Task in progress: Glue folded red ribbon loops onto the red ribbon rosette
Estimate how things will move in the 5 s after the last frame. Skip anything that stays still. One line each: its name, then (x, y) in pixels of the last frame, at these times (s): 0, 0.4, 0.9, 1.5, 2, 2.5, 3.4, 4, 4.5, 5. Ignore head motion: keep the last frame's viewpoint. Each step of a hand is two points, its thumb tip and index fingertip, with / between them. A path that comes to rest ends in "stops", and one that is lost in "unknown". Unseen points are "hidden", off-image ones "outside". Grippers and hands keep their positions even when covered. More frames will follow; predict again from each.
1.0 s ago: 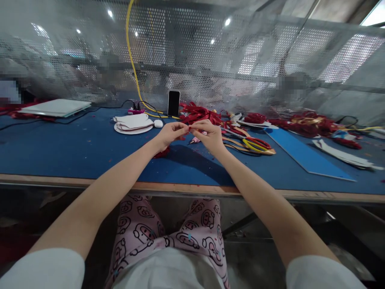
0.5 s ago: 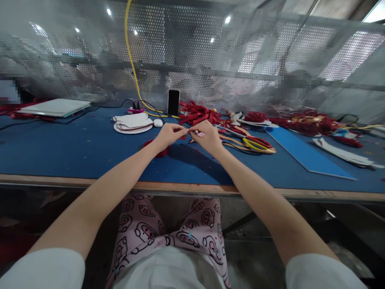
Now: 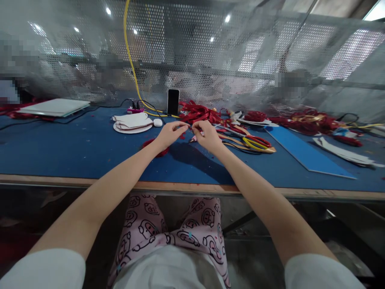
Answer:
small red ribbon piece: (188, 128) (187, 129) (189, 130) (189, 128) (189, 129) (188, 129) (184, 133) stops
pink hot glue gun: (197, 137) (197, 137) (197, 137) (197, 137) (197, 137) (197, 137) (203, 135) (206, 121) stops
left hand: (187, 127)/(190, 128) (188, 130)/(187, 130) (189, 131)/(188, 131) (188, 129)/(189, 130) (188, 131)/(187, 132) (188, 131)/(188, 133) (186, 132)/(186, 133) stops
right hand: (193, 130)/(191, 130) (191, 131)/(189, 132) (191, 131)/(190, 133) (192, 130)/(191, 132) (191, 130)/(190, 132) (191, 130)/(190, 132) (202, 136)/(209, 140) (205, 129)/(211, 122) (207, 128)/(211, 125) (208, 128)/(211, 126)

